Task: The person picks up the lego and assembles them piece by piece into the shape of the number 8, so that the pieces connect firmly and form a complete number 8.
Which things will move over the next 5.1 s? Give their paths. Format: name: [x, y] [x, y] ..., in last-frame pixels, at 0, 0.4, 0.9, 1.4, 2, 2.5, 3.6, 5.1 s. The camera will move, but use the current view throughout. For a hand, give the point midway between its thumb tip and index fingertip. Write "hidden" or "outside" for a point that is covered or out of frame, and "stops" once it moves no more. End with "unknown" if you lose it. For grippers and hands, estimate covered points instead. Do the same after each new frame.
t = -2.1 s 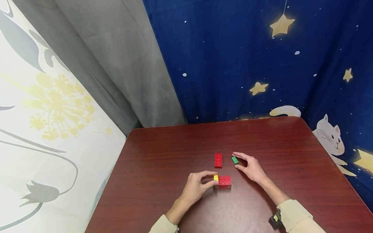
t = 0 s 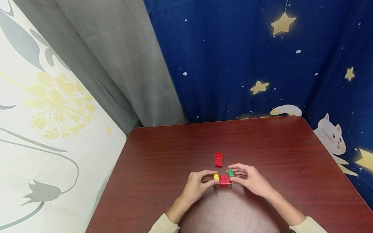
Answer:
left hand: [215, 178] [215, 179] [215, 179] [215, 179] [215, 179] [215, 179] [215, 179] [210, 163]

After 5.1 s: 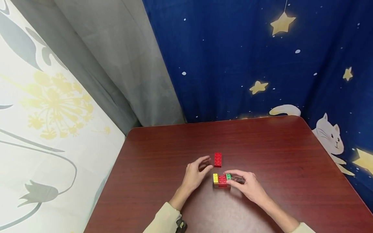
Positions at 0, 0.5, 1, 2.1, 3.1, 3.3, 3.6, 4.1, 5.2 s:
long red lego brick: [218, 159] [218, 159] [218, 158] [217, 163] [222, 175] stops
left hand: [209, 163] [214, 159] [216, 159] [210, 165] [214, 176] stops

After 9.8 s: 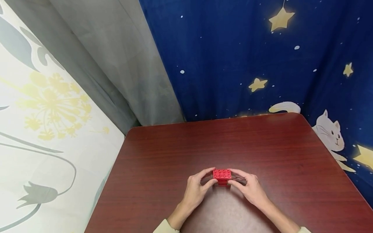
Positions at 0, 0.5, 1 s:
long red lego brick: [222, 174] [222, 173] [220, 160]
red, yellow and green lego assembly: [222, 183] [222, 182] [221, 175]
left hand: [213, 175] [213, 178] [211, 168]

